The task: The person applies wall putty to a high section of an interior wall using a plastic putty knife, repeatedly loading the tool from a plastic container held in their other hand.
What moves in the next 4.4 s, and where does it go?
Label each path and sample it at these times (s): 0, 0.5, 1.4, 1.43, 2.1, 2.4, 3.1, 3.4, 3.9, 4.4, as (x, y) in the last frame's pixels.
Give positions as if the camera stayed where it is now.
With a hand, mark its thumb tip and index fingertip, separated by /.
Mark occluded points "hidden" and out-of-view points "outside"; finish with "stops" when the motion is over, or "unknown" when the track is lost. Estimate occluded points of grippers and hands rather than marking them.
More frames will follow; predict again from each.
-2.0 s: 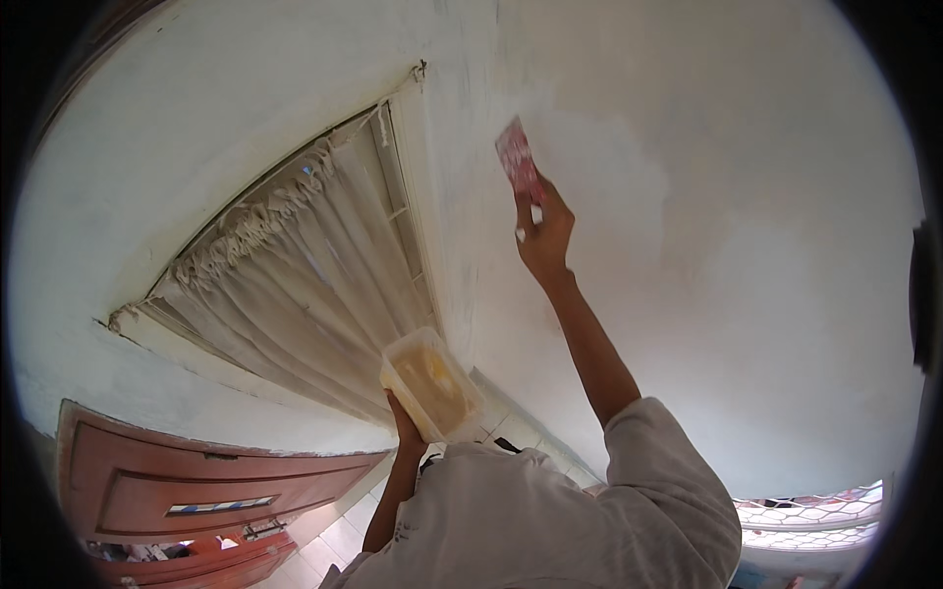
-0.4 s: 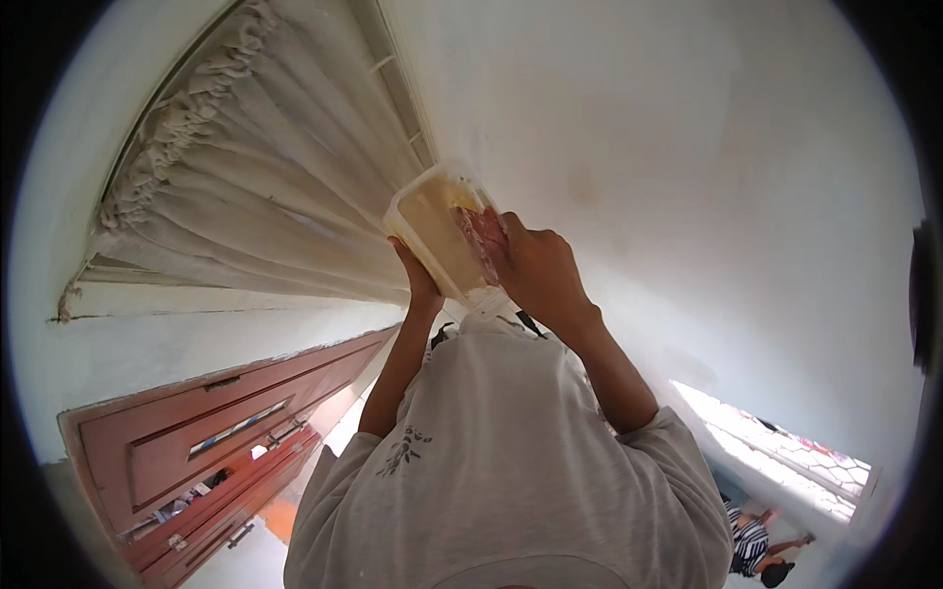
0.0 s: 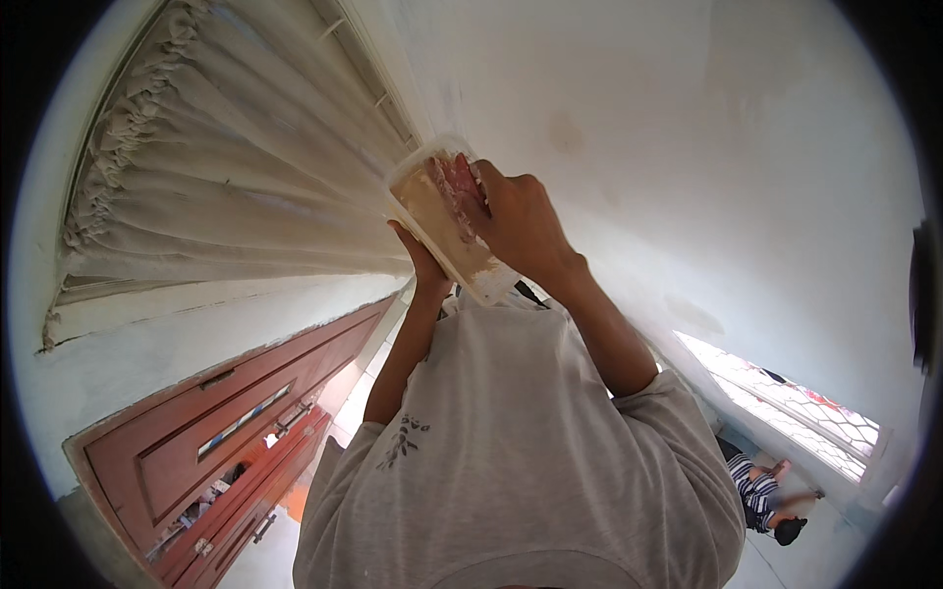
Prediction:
red plastic putty knife: (458, 191) (450, 211) (457, 215) (457, 212) (454, 190) (452, 200) (448, 210) (476, 199) (545, 160) hidden
clear plastic putty container: (454, 219) (441, 229) (447, 209) (445, 207) (449, 210) (451, 210) (432, 213) (446, 213) (464, 195) (432, 199)
left hand: (388, 224)/(425, 193) (393, 229)/(430, 191) (400, 225)/(431, 197) (397, 224)/(431, 194) (395, 226)/(433, 196) (396, 223)/(434, 187) (392, 226)/(427, 189) (390, 212)/(443, 176) (424, 198)/(468, 177) (394, 236)/(423, 189)
right hand: (469, 196)/(481, 188) (461, 231)/(472, 217) (466, 224)/(467, 204) (466, 222)/(468, 204) (462, 207)/(473, 190) (460, 214)/(471, 199) (451, 221)/(460, 199) (492, 195)/(496, 164) (574, 158)/(548, 139) unknown

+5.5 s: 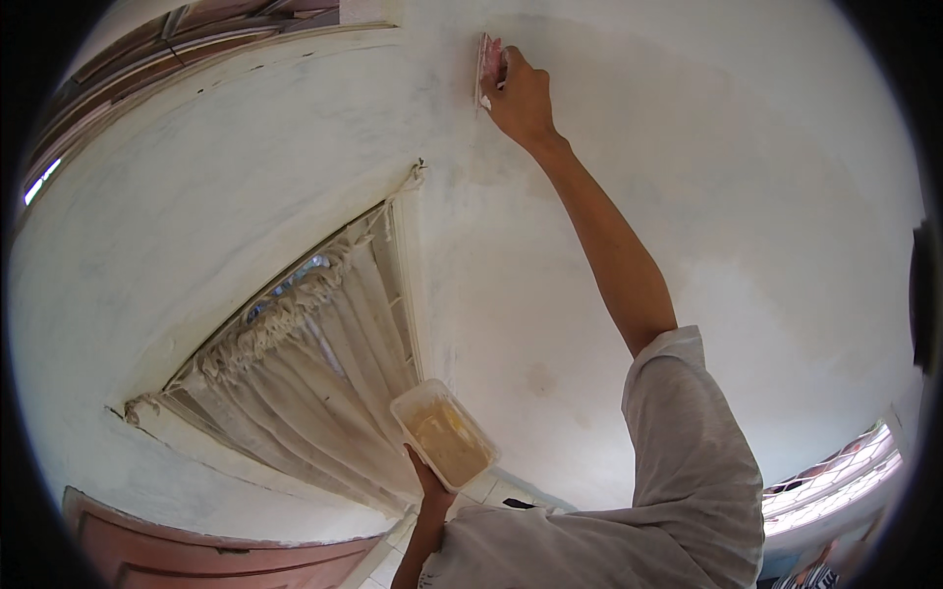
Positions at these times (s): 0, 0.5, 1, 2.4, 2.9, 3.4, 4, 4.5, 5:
red plastic putty knife: (491, 66) (483, 61) (507, 121) (489, 161) (482, 113) (504, 214) (493, 430) (511, 444) (520, 449)
clear plastic putty container: (443, 434) (448, 435) (441, 435) (443, 436) (435, 440) (446, 433) (461, 432) (480, 438) (492, 443)
left hand: (406, 447)/(433, 427) (409, 445)/(436, 428) (407, 446)/(433, 429) (409, 447)/(435, 431) (399, 452)/(424, 433) (407, 442)/(430, 427) (420, 437)/(439, 425) (444, 432)/(462, 433) (455, 438)/(477, 441)
right hand: (484, 77)/(498, 74) (480, 70)/(491, 64) (509, 139)/(514, 132) (490, 174)/(497, 171) (479, 125)/(485, 117) (516, 222)/(515, 216) (508, 440)/(503, 430) (518, 453)/(514, 441) (531, 466)/(530, 449)

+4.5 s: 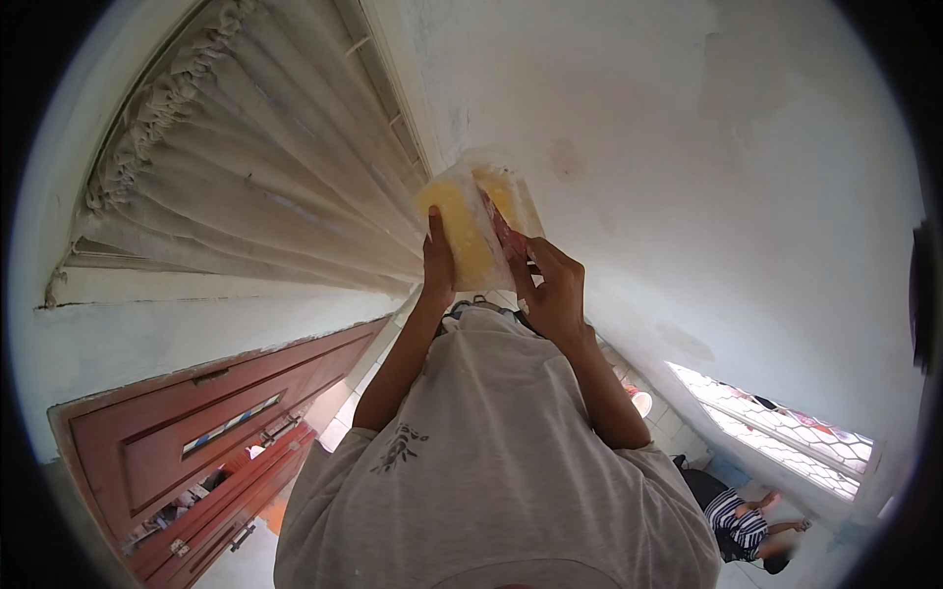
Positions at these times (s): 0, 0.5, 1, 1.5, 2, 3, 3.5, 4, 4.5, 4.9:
red plastic putty knife: (504, 236) (514, 245) (525, 256) (582, 235) (561, 245) (571, 172) (543, 237) (542, 245) (538, 250) (535, 253)
clear plastic putty container: (477, 221) (492, 228) (505, 232) (497, 228) (511, 279) (526, 280) (508, 249) (514, 251) (510, 256) (508, 258)
left hand: (430, 209)/(458, 212) (445, 217)/(476, 223) (456, 221)/(495, 224) (448, 222)/(484, 219) (492, 232)/(519, 244) (510, 229)/(522, 241) (476, 214)/(510, 219) (473, 213)/(507, 221) (469, 213)/(497, 223) (469, 214)/(495, 228)
right hand: (512, 251)/(510, 233) (526, 272)/(527, 249) (533, 283)/(539, 269) (592, 266)/(596, 264) (583, 236)/(578, 225) (602, 185)/(598, 166) (563, 242)/(566, 230) (566, 243)/(565, 230) (561, 247)/(557, 238) (557, 249)/(552, 242)

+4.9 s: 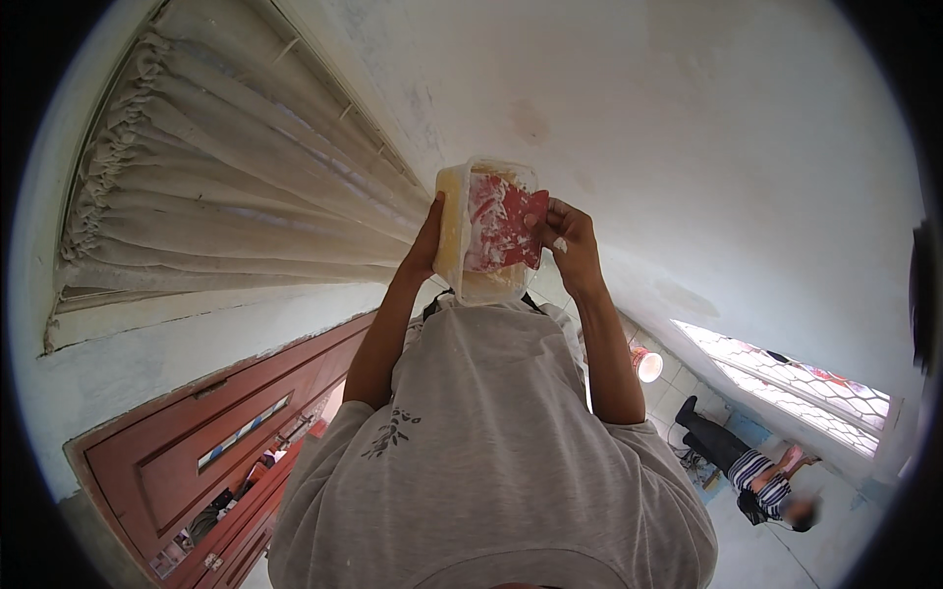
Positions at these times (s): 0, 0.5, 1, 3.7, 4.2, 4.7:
clear plastic putty container: (485, 231) (480, 232) (477, 230) hidden hidden (421, 219)

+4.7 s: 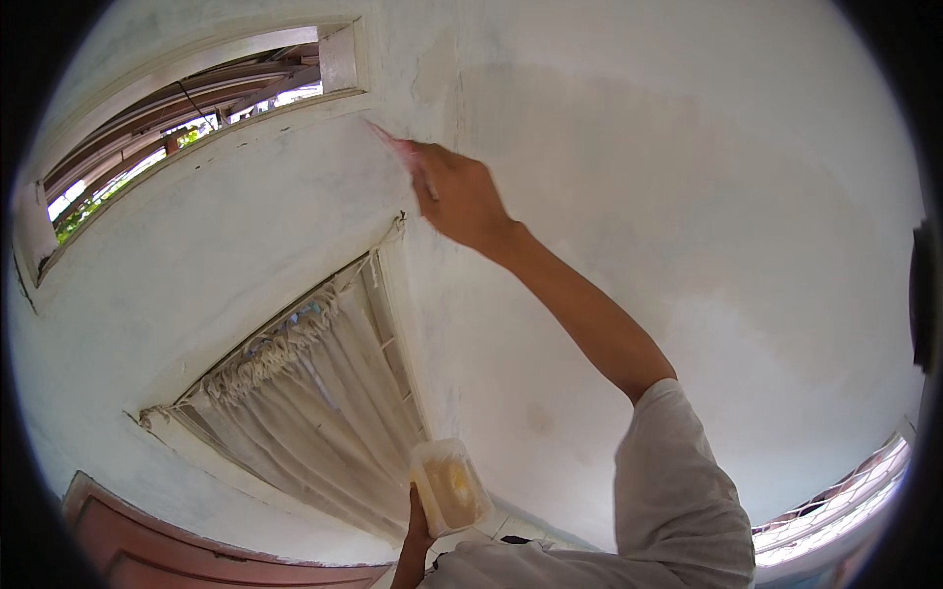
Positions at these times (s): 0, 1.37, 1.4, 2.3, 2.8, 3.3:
red plastic putty knife: (402, 150) (363, 165) (395, 153) (468, 87) (470, 97) (507, 131)
right hand: (420, 167)/(413, 144) (393, 177)/(389, 153) (405, 182)/(398, 152) (466, 105)/(469, 101) (463, 117)/(465, 107) (511, 138)/(512, 140)

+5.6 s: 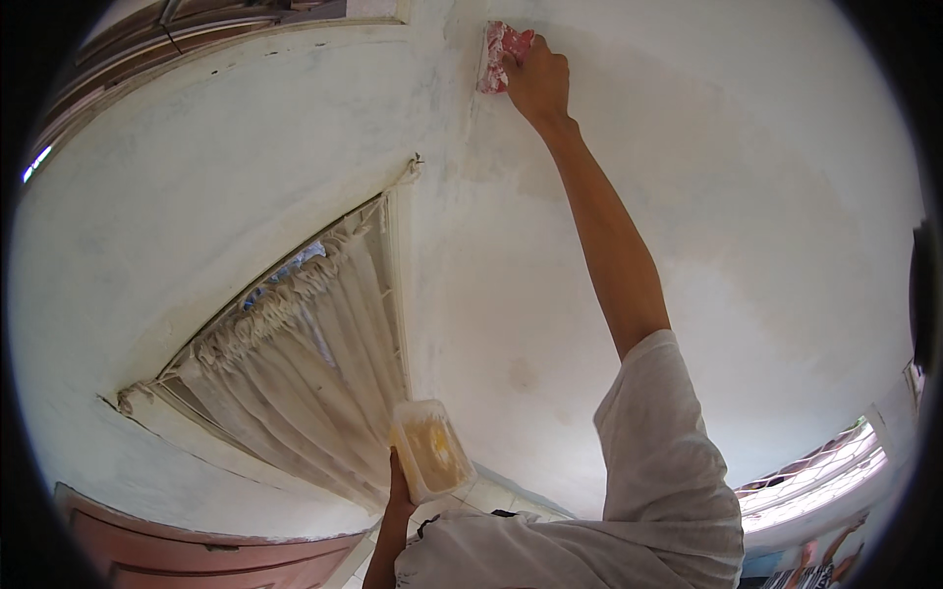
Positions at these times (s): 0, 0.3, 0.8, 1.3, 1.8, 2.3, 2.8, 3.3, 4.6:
red plastic putty knife: (502, 56) (519, 62) (500, 49) (495, 48) (512, 98) (489, 82) (521, 282) (527, 426) (521, 439)
clear plastic putty container: hidden hidden hidden hidden hidden (425, 464) (430, 447) (462, 444) (474, 453)
right hand: (506, 59)/(527, 50) (524, 62)/(550, 59) (507, 48)/(521, 49) (498, 46)/(511, 38) (508, 99)/(516, 100) (488, 82)/(494, 81) (531, 290)/(526, 290) (542, 437)/(541, 431) (528, 452)/(533, 434)

